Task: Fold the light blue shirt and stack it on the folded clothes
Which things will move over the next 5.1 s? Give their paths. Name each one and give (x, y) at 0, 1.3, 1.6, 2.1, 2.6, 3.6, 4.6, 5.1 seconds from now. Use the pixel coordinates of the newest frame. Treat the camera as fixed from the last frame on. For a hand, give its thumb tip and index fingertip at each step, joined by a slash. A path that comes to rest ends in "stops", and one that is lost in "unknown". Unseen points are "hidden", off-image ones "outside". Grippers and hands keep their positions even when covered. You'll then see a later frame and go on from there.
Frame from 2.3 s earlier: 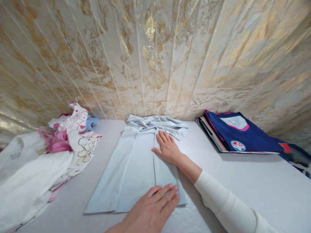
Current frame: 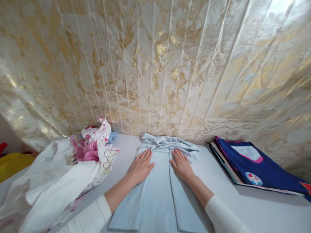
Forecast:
light blue shirt: (159, 181) (162, 168) (161, 168) (160, 167) (161, 169) stops
left hand: (154, 163)/(153, 153) (177, 188)/(179, 190) (174, 185)/(178, 187) (172, 189)/(180, 185) (178, 196)/(180, 197) (174, 193)/(177, 199) (179, 226)/(185, 206) (184, 231)/(191, 210)
right hand: (171, 159)/(171, 152) (186, 207)/(181, 193) (198, 203)/(188, 187) (203, 209)/(188, 185) (201, 205)/(189, 203) (199, 211)/(191, 214) (187, 185)/(175, 177) (177, 167)/(173, 157)

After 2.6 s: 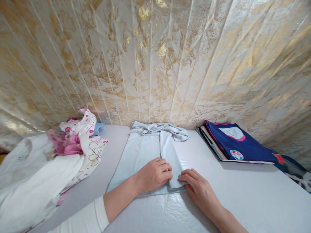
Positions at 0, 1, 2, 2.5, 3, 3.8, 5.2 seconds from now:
left hand: (169, 178)/(170, 179) (165, 176)/(168, 181) (169, 204)/(175, 185) (173, 207)/(180, 188) (173, 203)/(182, 183) (172, 186)/(172, 189) unknown
right hand: (189, 183)/(179, 183) (188, 188)/(181, 192) (177, 167)/(166, 162) (168, 152)/(165, 144) (161, 145)/(162, 137) (186, 193)/(181, 188) unknown

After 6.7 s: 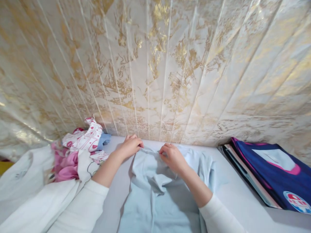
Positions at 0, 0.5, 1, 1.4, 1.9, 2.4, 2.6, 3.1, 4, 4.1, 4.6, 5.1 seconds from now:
light blue shirt: (164, 195) (166, 196) (167, 194) (167, 193) (165, 194) (167, 195) (167, 195) (166, 200) (172, 197) stops
left hand: (139, 148)/(143, 150) (144, 144)/(142, 141) (144, 142)/(142, 139) (145, 140)/(143, 138) (143, 143)/(146, 144) (149, 142)/(149, 139) (150, 142)/(149, 139) (147, 142)/(150, 142) (159, 184)/(158, 167) (161, 189)/(159, 170) (158, 191)/(156, 169) (166, 173)/(163, 158)
right hand: (162, 156)/(159, 156) (183, 151)/(181, 146) (189, 146)/(185, 144) (183, 148)/(179, 146) (166, 151)/(165, 152) (186, 159)/(180, 154) (186, 158)/(180, 154) (183, 178)/(164, 170) (205, 185)/(195, 188) (202, 178)/(191, 173) (196, 163)/(193, 164) (192, 173)/(188, 158)

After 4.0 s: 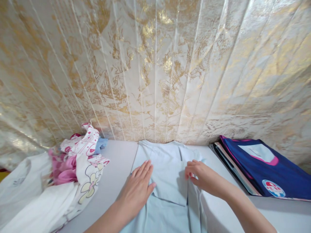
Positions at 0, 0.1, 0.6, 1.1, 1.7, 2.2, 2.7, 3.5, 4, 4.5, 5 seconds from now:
left hand: (154, 182)/(153, 167) (156, 186)/(155, 170) (153, 188)/(152, 169) (161, 171)/(159, 158) (187, 189)/(185, 170) (195, 198)/(191, 173) (185, 196)/(183, 195) (179, 207)/(183, 206) (154, 199)/(162, 195) (150, 189)/(155, 191) (141, 217)/(151, 197)
right hand: (196, 180)/(187, 183) (193, 173)/(184, 170) (188, 160)/(187, 162) (185, 170)/(181, 157) (203, 156)/(204, 158) (204, 145)/(203, 146) (203, 149)/(203, 147) (177, 164)/(175, 154) (160, 179)/(159, 163) (160, 180)/(160, 162) (162, 195)/(152, 190)

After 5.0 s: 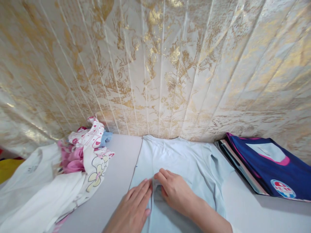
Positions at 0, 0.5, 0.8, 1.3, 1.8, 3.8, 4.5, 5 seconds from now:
left hand: (145, 206)/(155, 189) (137, 208)/(155, 196) (143, 203)/(156, 195) (144, 197)/(158, 190) (144, 198)/(158, 193) unknown
right hand: (165, 188)/(155, 183) (164, 185)/(161, 185) (163, 188)/(159, 187) (163, 188)/(156, 187) (165, 183)/(153, 177) (182, 149)/(177, 145) (184, 145)/(177, 142) (181, 142)/(176, 140)

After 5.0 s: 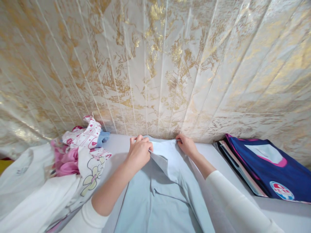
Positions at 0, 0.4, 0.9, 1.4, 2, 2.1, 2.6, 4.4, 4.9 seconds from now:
light blue shirt: (164, 188) (165, 188) (166, 187) (168, 191) (167, 188) (165, 188) (164, 191) (166, 223) (166, 213)
left hand: (145, 152)/(151, 155) (157, 159)/(161, 159) (166, 168)/(167, 155) (164, 165)/(162, 154) (159, 150)/(156, 143) (159, 152)/(156, 144) (157, 151)/(156, 145) outside (179, 187)/(182, 173)
right hand: (180, 142)/(175, 141) (184, 143)/(178, 139) (175, 158)/(183, 148) (185, 157)/(187, 150) (179, 144)/(179, 140) unknown

